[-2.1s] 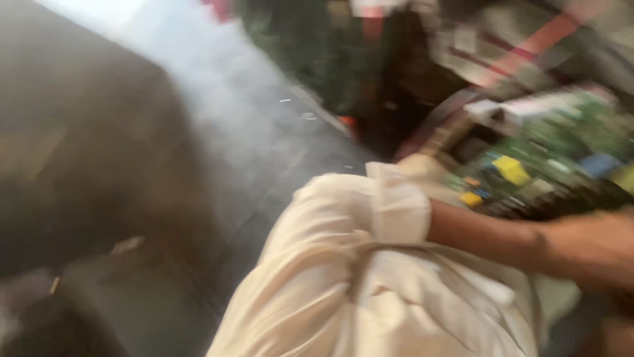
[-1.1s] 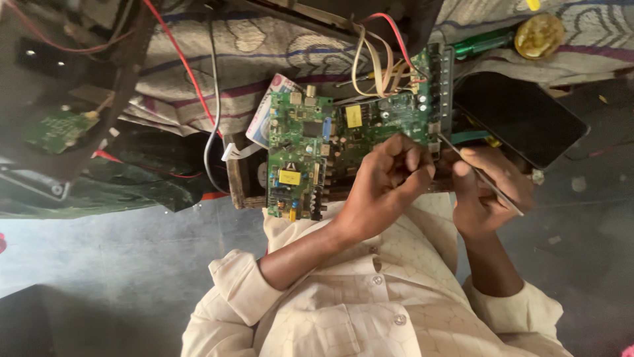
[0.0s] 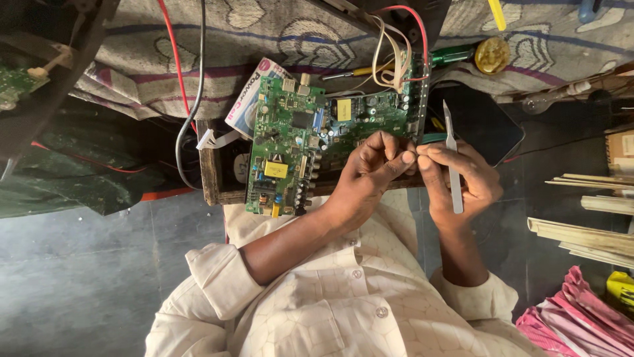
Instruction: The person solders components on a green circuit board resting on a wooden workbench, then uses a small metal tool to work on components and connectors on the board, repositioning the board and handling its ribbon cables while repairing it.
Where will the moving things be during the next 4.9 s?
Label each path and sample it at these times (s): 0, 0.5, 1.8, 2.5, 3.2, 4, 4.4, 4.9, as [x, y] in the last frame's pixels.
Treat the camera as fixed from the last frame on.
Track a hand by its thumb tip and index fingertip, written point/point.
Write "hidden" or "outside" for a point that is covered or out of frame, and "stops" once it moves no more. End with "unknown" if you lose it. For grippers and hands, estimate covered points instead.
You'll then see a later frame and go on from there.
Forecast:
metal scalpel: [453, 156] [453, 159] [456, 154] [454, 151] [453, 152] [571, 93] [555, 83] [554, 85]
right hand: [422, 155]/[433, 150] [422, 156]/[434, 151] [425, 155]/[437, 147] [422, 151]/[434, 142] [423, 151]/[433, 144] [551, 70]/[549, 61] [520, 75]/[525, 69] [519, 79]/[524, 73]

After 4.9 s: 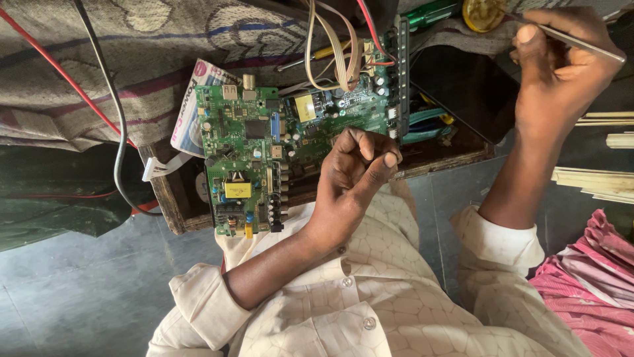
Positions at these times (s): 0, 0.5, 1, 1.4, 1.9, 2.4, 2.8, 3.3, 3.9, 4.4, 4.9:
metal scalpel: [567, 39] [563, 38] [562, 37] [557, 35] [558, 32] [558, 31] [558, 30] [561, 31] [439, 154] [421, 139] [416, 137]
left hand: [390, 161]/[370, 157] [390, 160]/[369, 156] [389, 160]/[370, 156] [388, 160]/[369, 156] [388, 161]/[370, 157] [389, 160]/[369, 157] [388, 160]/[370, 157] [390, 164]/[372, 159] [392, 205]/[376, 201] [386, 207]/[374, 204] [386, 207]/[375, 205]
right hand: [520, 37]/[528, 26] [522, 34]/[529, 23] [520, 30]/[531, 22] [520, 30]/[533, 18] [523, 27]/[527, 18] [523, 35]/[519, 20] [523, 31]/[525, 16] [528, 39]/[529, 24] [428, 151]/[425, 132] [406, 137]/[412, 126] [403, 140]/[411, 125]

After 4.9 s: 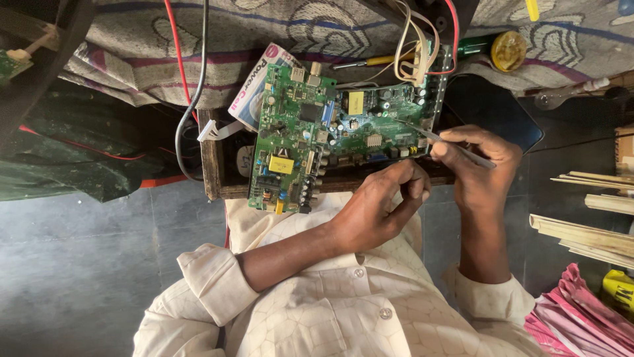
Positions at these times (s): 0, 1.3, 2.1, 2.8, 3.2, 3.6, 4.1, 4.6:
metal scalpel: [449, 145] [449, 148] [446, 142] [443, 145] [454, 149] [436, 146] stops
right hand: [437, 145]/[446, 134] [445, 157]/[447, 139] [442, 152]/[452, 138] [440, 157]/[450, 145] [449, 153]/[459, 152] [440, 156]/[442, 149] [437, 154]/[441, 151] [433, 158]/[436, 154]

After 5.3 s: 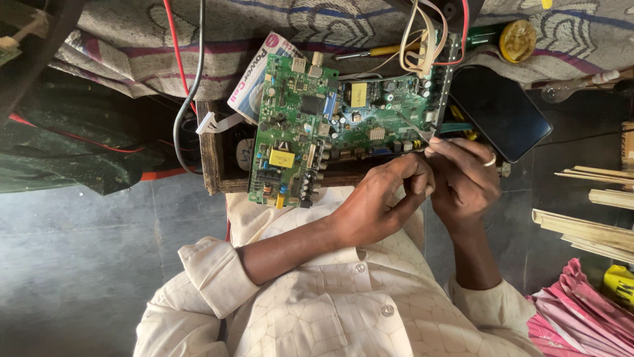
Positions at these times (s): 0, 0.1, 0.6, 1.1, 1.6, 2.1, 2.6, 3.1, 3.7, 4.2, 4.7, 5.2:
metal scalpel: [434, 143] [434, 143] [435, 144] [430, 140] [433, 141] [433, 141] [438, 141] [461, 147] [502, 157] [513, 170] [503, 167] [499, 166]
left hand: [423, 195]/[411, 189] [422, 194]/[412, 188] [423, 193]/[413, 187] [424, 193]/[412, 188] [423, 193]/[413, 187] [422, 194]/[413, 188] [424, 193]/[414, 187] [423, 178]/[409, 172] [408, 142]/[389, 146] stops
right hand: [431, 155]/[430, 150] [429, 159]/[429, 153] [424, 157]/[429, 153] [417, 163]/[425, 156] [421, 160]/[425, 155] [421, 160]/[426, 154] [428, 157]/[431, 150] [456, 153]/[454, 145] [476, 178]/[496, 148] [518, 173]/[511, 161] [477, 168]/[496, 154] [475, 163]/[485, 152]

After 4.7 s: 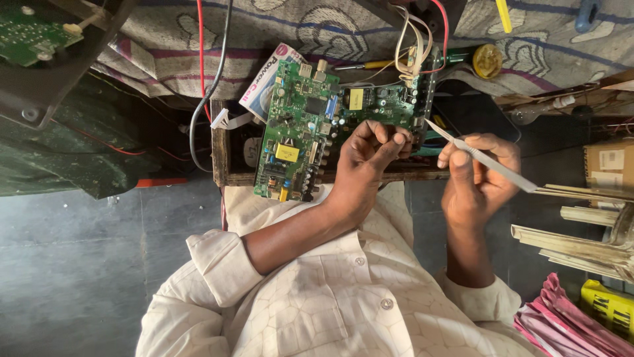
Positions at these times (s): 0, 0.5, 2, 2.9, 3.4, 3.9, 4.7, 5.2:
metal scalpel: [481, 157] [478, 156] [442, 163] [424, 159] [423, 157] [423, 157] [447, 173] [474, 161]
left hand: [398, 138]/[385, 141] [398, 140]/[385, 143] [391, 176]/[380, 175] [396, 175]/[389, 174] [398, 174]/[390, 173] [398, 173]/[390, 173] [401, 163]/[394, 151] [402, 177]/[405, 178]
right hand: [460, 158]/[475, 146] [458, 154]/[466, 145] [421, 154]/[434, 147] [406, 144]/[417, 138] [406, 143]/[418, 137] [406, 144]/[417, 138] [425, 173]/[433, 164] [448, 157]/[447, 150]

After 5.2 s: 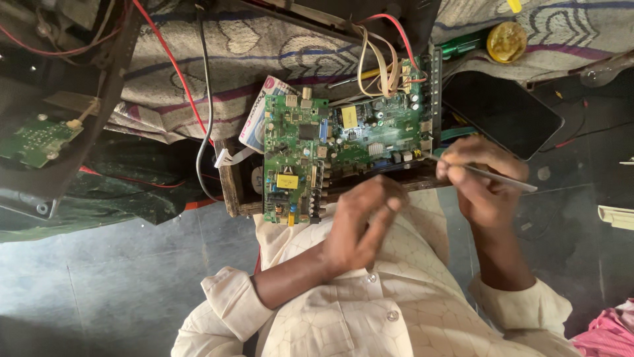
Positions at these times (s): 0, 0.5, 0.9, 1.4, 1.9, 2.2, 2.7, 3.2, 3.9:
metal scalpel: [480, 173] [433, 177] [424, 177] stops
left hand: [395, 200]/[401, 200] [410, 196]/[400, 168] [405, 195]/[398, 175] stops
right hand: [450, 171]/[448, 162] [416, 157]/[419, 149] [412, 160]/[412, 150] stops

